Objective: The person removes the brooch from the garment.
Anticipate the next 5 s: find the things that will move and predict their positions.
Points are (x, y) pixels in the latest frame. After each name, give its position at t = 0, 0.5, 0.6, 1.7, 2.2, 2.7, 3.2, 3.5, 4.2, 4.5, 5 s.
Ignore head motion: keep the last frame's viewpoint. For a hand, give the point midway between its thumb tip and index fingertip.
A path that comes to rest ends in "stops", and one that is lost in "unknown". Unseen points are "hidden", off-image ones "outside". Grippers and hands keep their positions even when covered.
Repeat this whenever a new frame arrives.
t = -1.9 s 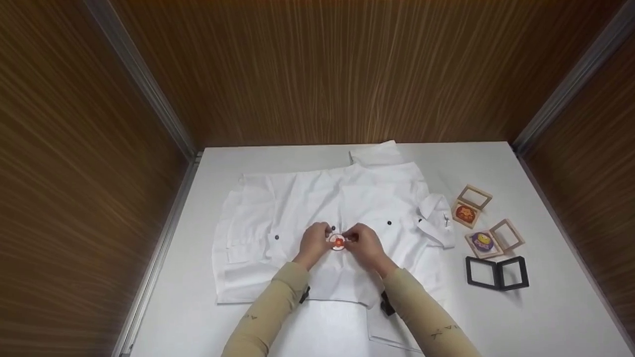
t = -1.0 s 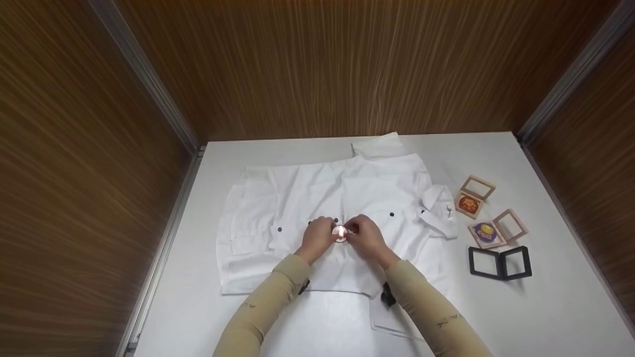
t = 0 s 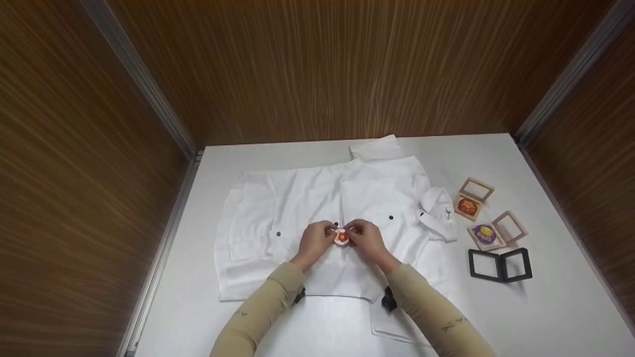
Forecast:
round white brooch with red flower: (341, 237) (343, 234) (342, 234) (342, 231) (342, 228) (343, 227) (343, 223) (343, 221) stops
right hand: (351, 229) (352, 226) (353, 226) (355, 227) (354, 226) (353, 225) (354, 223) (354, 222) (353, 219) stops

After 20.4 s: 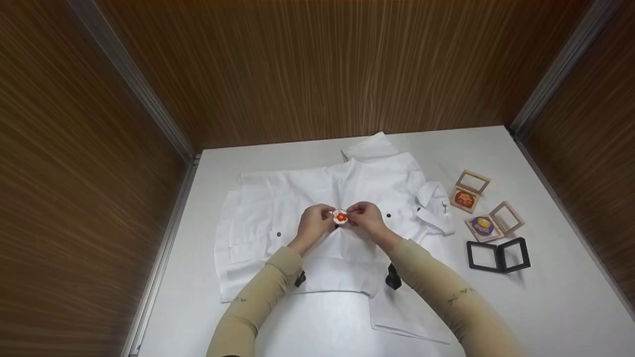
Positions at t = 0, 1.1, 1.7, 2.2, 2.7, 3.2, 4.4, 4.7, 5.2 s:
round white brooch with red flower: (340, 216) (341, 220) (341, 219) (344, 220) (349, 219) (355, 219) (374, 224) (379, 224) (383, 226)
left hand: (339, 211) (340, 214) (340, 215) (343, 215) (348, 213) (351, 212) (365, 215) stops
right hand: (353, 213) (352, 212) (352, 212) (354, 213) (358, 212) (365, 213) (384, 217) (390, 219) (394, 222)

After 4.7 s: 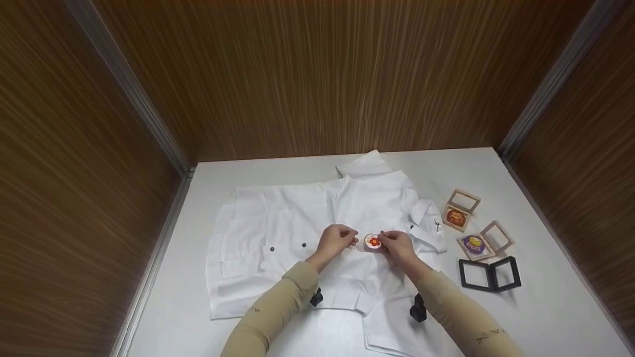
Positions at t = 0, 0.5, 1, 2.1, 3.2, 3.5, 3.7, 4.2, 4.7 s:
round white brooch with red flower: (373, 241) (376, 243) (384, 245) (398, 251) (412, 257) (416, 259) (419, 260) (426, 259) (434, 263)
left hand: (362, 232) (364, 233) (367, 236) (379, 242) (390, 247) (393, 248) (395, 249) (399, 253) (403, 257)
right hand: (384, 236) (387, 239) (395, 242) (410, 248) (424, 254) (429, 256) (433, 257) (439, 258) (447, 263)

